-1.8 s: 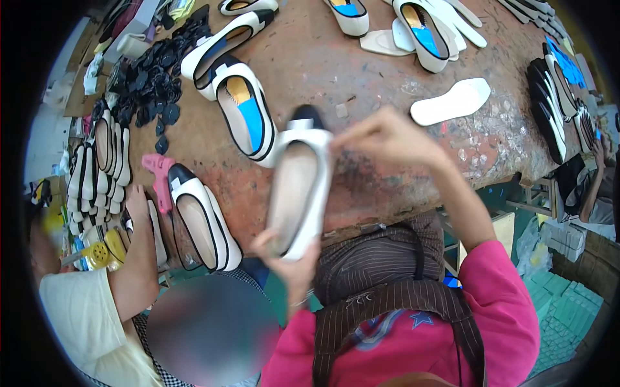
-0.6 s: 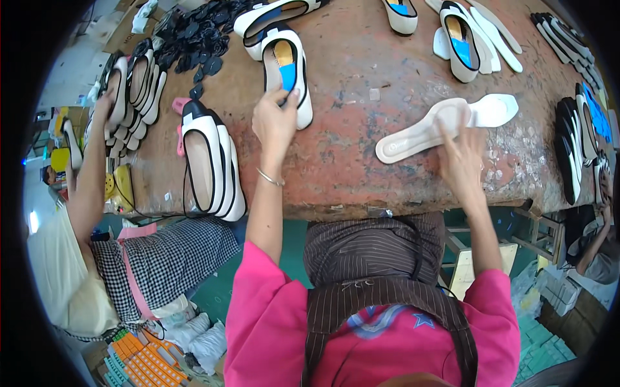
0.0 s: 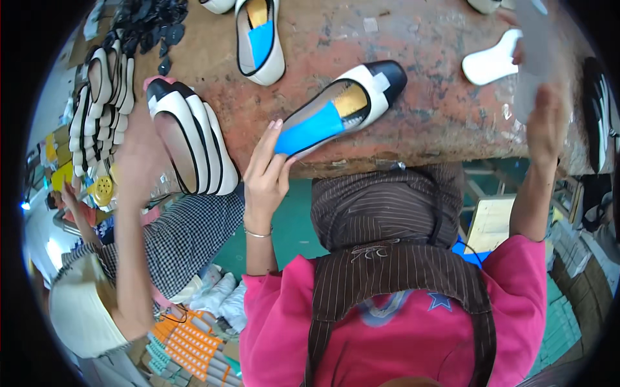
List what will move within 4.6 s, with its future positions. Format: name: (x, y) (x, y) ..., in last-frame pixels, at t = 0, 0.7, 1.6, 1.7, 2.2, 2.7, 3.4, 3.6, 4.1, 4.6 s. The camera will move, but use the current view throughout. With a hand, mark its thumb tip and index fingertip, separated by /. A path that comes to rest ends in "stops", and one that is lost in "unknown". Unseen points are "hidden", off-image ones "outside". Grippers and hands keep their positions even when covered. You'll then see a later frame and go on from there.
white flat shoe with black toe: (339, 109) (328, 113) (349, 97) (348, 93) (356, 90) (356, 86) (221, 126) stops
white flat shoe with black toe: (260, 37) (260, 37) (260, 37) (260, 37) (260, 37) (260, 37) (260, 37) (260, 37) (339, 108) (326, 106)
beige and white insole: (533, 63) (341, 112) (347, 83) (344, 108) (350, 108) (357, 104) (218, 139) stops
beige and white insole: (494, 60) (494, 60) (494, 60) (494, 60) (494, 60) (494, 60) (508, 61) (526, 71) (427, 96) (354, 122)
left hand: (290, 158)/(284, 156) (315, 162)/(237, 136) (366, 150)/(330, 124) (383, 149)/(328, 119) (388, 146)/(320, 118) (390, 145)/(323, 113) (241, 160)/(210, 164) (284, 85)/(245, 75) (293, 151)/(281, 155) (337, 164)/(249, 131)
right hand: (525, 82)/(511, 45) (319, 150)/(310, 140) (354, 44)/(357, 18) (346, 87)/(341, 60) (354, 88)/(353, 73) (344, 75)/(347, 48) (513, 73)/(500, 54) (534, 61)/(531, 47) (426, 116)/(410, 82) (324, 154)/(312, 140)

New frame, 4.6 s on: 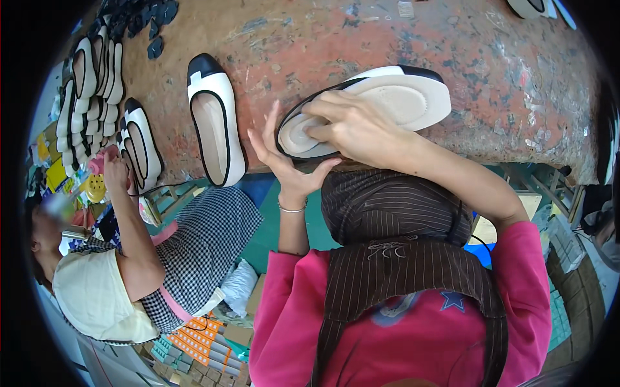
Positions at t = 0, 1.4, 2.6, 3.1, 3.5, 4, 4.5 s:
white flat shoe with black toe: (354, 109) (371, 76) (373, 68) (169, 112) (191, 117) stops
beige and white insole: (366, 113) (368, 96) (374, 90) (171, 134) (186, 128) stops
left hand: (347, 160)/(244, 126) (405, 140)/(334, 106) (403, 132)/(343, 101) (210, 165)/(190, 166) (196, 160)/(181, 159) unknown
right hand: (332, 149)/(318, 133) (371, 75)/(366, 46) (364, 47)/(372, 29) unknown

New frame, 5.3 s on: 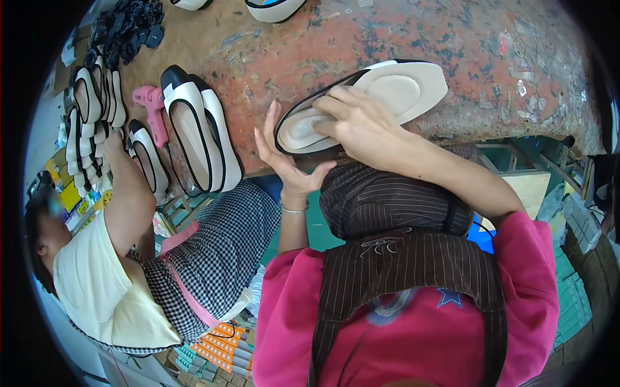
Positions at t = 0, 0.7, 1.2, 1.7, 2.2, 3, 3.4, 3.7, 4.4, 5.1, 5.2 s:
white flat shoe with black toe: (349, 106) (341, 95) (372, 74) (375, 72) (342, 78) (182, 131) stops
white flat shoe with black toe: (274, 7) (274, 7) (274, 7) (274, 7) (274, 7) (274, 7) (274, 7) (274, 7) outside (298, 120) (298, 120)
beige and white insole: (363, 106) (352, 93) (367, 99) (370, 92) (335, 93) (178, 148) stops
beige and white insole: hidden hidden hidden hidden hidden outside (529, 4) hidden (588, 97) (310, 121) (302, 129)
beige and white insole: hidden hidden hidden hidden hidden outside outside (551, 37) (430, 6) stops
left hand: (343, 161)/(252, 125) (341, 141)/(308, 125) (406, 134)/(339, 106) (406, 132)/(333, 101) (355, 138)/(313, 125) (232, 142)/(207, 133) (413, 26)/(405, 11) outside (292, 4)/(268, 0) (268, 188)/(250, 187) (300, 197)/(293, 195)
right hand: (338, 138)/(326, 127) (362, 76)/(354, 58) (374, 67)/(354, 33) (359, 101)/(368, 53) (368, 34)/(364, 30) outside unknown

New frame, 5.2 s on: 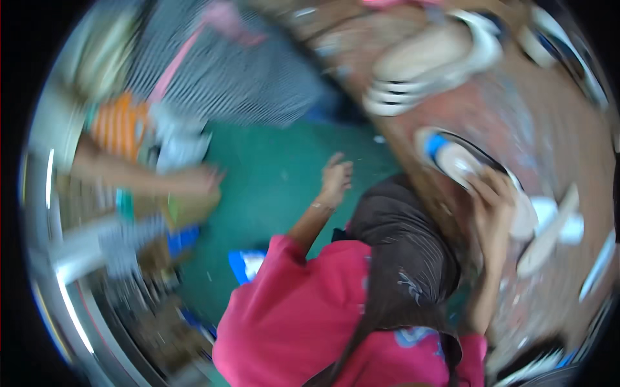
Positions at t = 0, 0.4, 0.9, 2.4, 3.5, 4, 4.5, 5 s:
white flat shoe with black toe: (470, 169) (470, 169) (470, 169) (468, 167) (479, 167) (490, 178) (491, 181) (486, 179)
beige and white insole: (486, 189) (490, 180) (493, 174) (480, 179) (505, 179) (489, 197) (486, 195) (475, 194)
left hand: (349, 164)/(341, 153) (374, 192)/(367, 179) (365, 195)/(344, 185) (449, 182)/(419, 96) (450, 192)/(462, 156) (466, 232)/(470, 175) (465, 233)/(471, 176) (461, 229)/(470, 176)
right hand: (474, 189)/(473, 176) (482, 164)/(477, 148) (482, 150)/(478, 136) (444, 177)/(448, 160) (519, 174)/(529, 157) (497, 186)/(511, 171) (489, 177)/(516, 164) (490, 167)/(496, 161)

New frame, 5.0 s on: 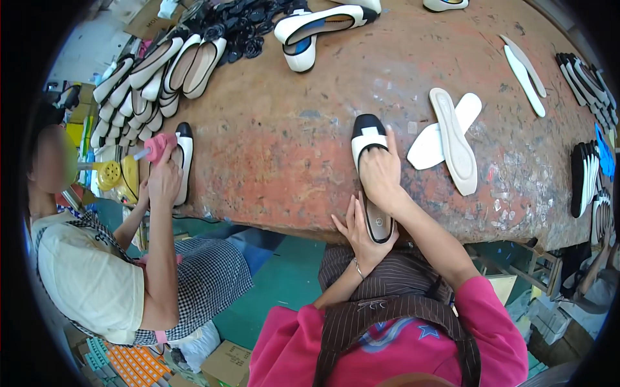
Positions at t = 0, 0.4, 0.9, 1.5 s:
white flat shoe with black toe: (374, 178) (242, 174) (225, 149) (225, 149)
white flat shoe with black toe: (325, 21) (325, 21) (322, 24) (337, 193)
beige and white insole: (377, 196) (245, 180) (242, 174) (238, 166)
beige and white insole: (453, 141) (449, 128) (487, 149) (406, 192)
left hand: (397, 226)/(353, 198) (267, 211)/(236, 204) (287, 27)/(296, 19) (289, 197)/(273, 179)
right hand: (366, 168)/(368, 156) (445, 131)/(456, 108) (490, 139)/(481, 128) (384, 211)/(376, 195)

